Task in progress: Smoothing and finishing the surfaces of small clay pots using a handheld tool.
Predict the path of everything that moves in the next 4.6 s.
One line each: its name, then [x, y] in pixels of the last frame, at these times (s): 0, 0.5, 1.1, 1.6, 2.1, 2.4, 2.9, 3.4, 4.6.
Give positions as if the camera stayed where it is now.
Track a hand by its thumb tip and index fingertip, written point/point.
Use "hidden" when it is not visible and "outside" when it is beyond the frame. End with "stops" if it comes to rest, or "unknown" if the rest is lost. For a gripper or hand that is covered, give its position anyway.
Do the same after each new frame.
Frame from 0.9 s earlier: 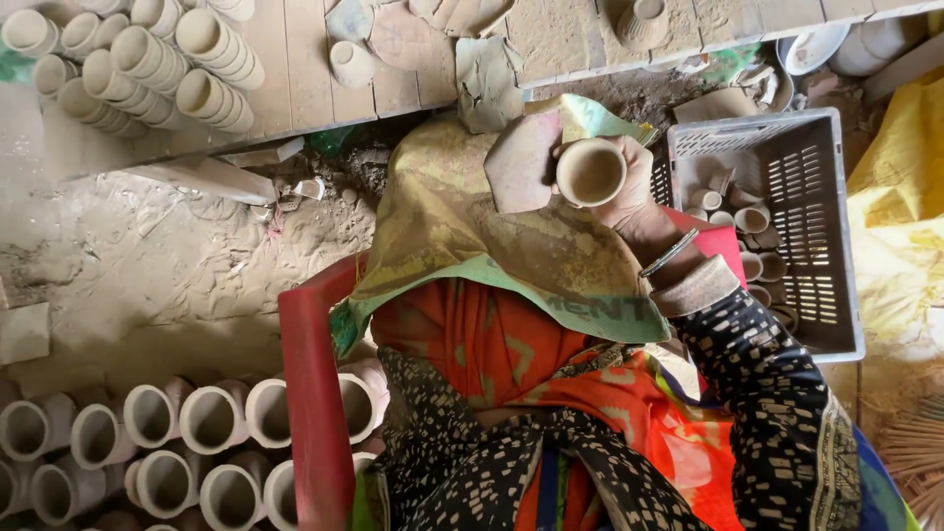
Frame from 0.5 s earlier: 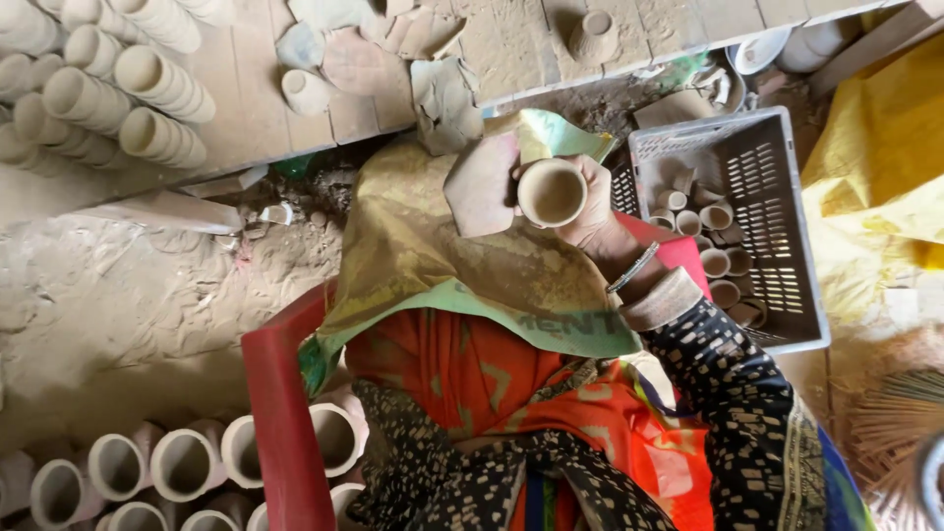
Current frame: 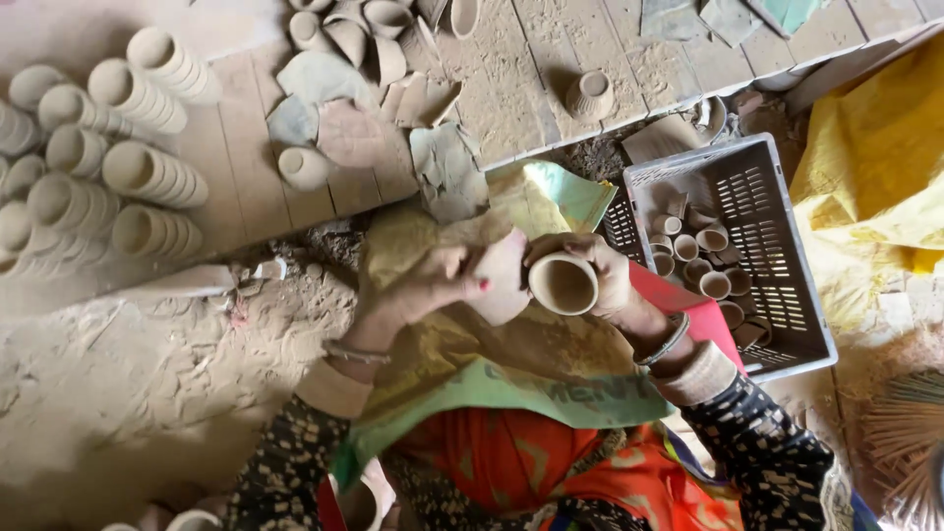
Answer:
small clay cup: [563, 283] [400, 206] [93, 204] [126, 165] stops
pinkish-brown sandpaper piece: [499, 277] [402, 322] [382, 341] [378, 330] [387, 324] [387, 321] [375, 304] [377, 305] [362, 321]
small ribbed clay cup: hidden hidden [421, 66] [421, 66] [440, 49] [420, 82] [430, 195] [461, 239] [380, 323]
left hand: [488, 281]/[495, 258] [391, 315]/[401, 291] [365, 330]/[371, 294] [360, 322]/[369, 295] [366, 315]/[375, 290] [363, 310]/[369, 285] [354, 297]/[361, 278] [355, 298]/[358, 276] [367, 324]/[347, 279]
right hand: [571, 243]/[531, 262] [442, 189]/[420, 176] [186, 219]/[180, 207] [345, 169]/[338, 107] [469, 72]/[469, 45] [468, 95]/[455, 70] [487, 161]/[429, 176] [489, 183]/[447, 234] [390, 298]/[391, 307]

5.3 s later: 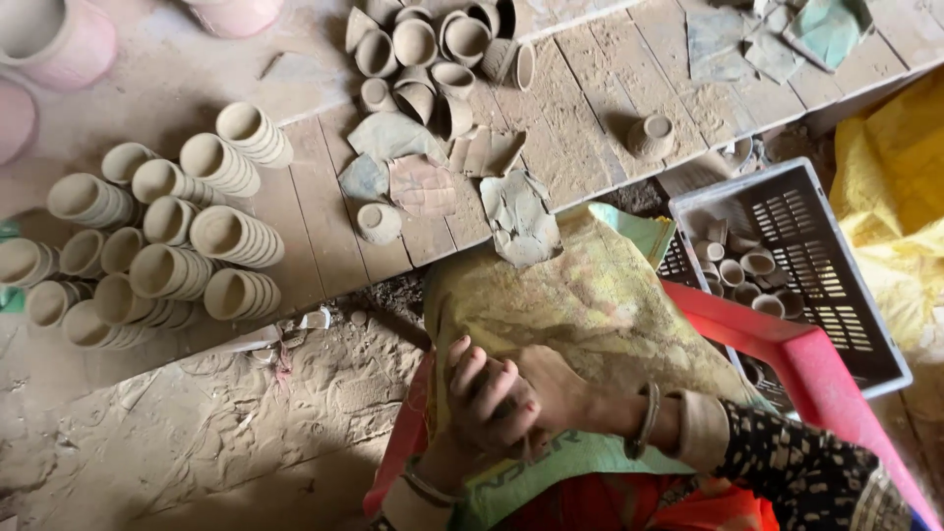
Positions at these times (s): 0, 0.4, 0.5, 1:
small ribbed clay cup: [485, 369] [490, 366] [494, 368] [507, 378]
left hand: [540, 439]/[536, 394] [460, 360]/[450, 312] [518, 410]/[506, 345] [424, 315]/[449, 296]
right hand: [508, 429]/[513, 395] [489, 371]/[479, 359] [497, 383]/[491, 379] [498, 372]/[495, 355]

